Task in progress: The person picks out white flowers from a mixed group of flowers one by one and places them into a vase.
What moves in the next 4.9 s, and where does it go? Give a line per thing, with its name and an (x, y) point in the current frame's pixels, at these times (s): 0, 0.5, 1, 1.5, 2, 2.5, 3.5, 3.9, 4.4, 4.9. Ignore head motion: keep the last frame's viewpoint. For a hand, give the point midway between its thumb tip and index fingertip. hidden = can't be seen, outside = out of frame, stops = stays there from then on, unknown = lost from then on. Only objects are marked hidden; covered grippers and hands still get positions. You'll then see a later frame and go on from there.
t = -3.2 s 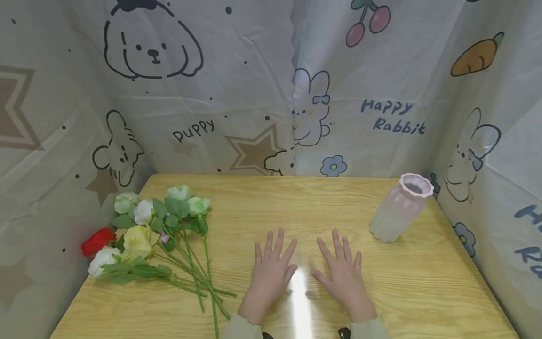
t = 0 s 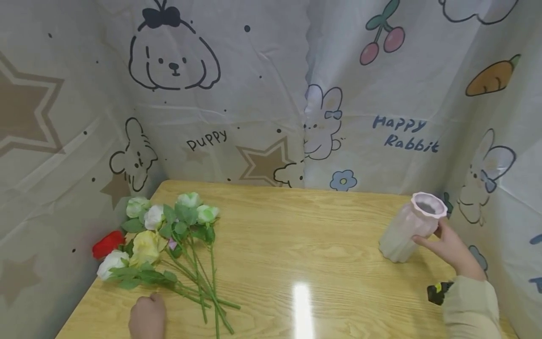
white rose: (142, 274) (142, 274) (145, 272) (145, 273) (137, 253) (155, 226) (212, 199) (253, 168) (318, 141) (363, 123)
pink ribbed vase: (410, 229) (411, 229) (411, 229) (410, 230) (410, 231) (407, 236) (380, 246) (370, 245) stops
left hand: (155, 296) (167, 289) (177, 283) (177, 283) (166, 269) (179, 250) (227, 232) (261, 199) (315, 176) (355, 162)
right hand: (410, 218) (409, 224) (409, 224) (409, 221) (407, 222) (407, 226) (378, 235) (369, 236) stops

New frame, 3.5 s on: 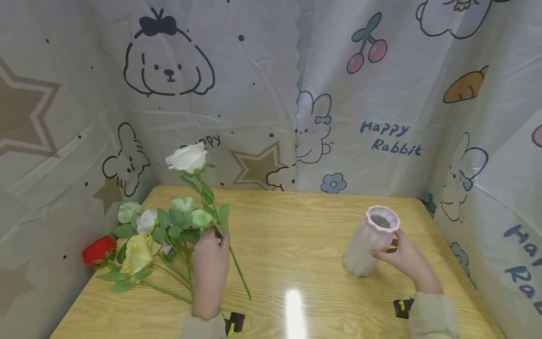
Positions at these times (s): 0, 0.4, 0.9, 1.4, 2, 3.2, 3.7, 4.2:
white rose: (208, 200) (248, 169) (310, 143) (351, 126) (374, 117) (372, 196) (364, 193) (364, 193)
pink ribbed vase: (369, 243) (360, 243) stops
left hand: (222, 232) (256, 199) (307, 176) (344, 162) (366, 157) (355, 207) (333, 206) (300, 209)

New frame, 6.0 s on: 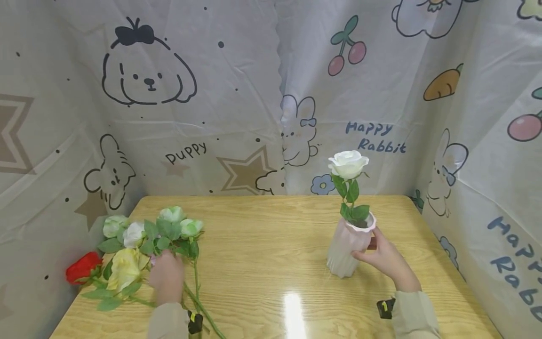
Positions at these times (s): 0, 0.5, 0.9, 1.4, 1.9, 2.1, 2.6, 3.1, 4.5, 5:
white rose: (149, 250) (149, 250) (151, 251) (153, 247) (157, 231) (160, 220) (175, 183) (207, 162) (277, 141) (288, 135)
left hand: (172, 253) (166, 266) (173, 268) (157, 251) (163, 245) (166, 238) (182, 204) (212, 185) (274, 169) (287, 163)

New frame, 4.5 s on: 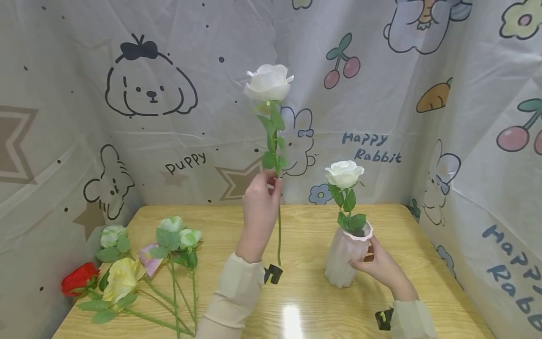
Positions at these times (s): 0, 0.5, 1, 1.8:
white rose: (275, 151) (287, 145) (307, 134) hidden
left hand: (273, 177) (285, 172) (307, 162) unknown

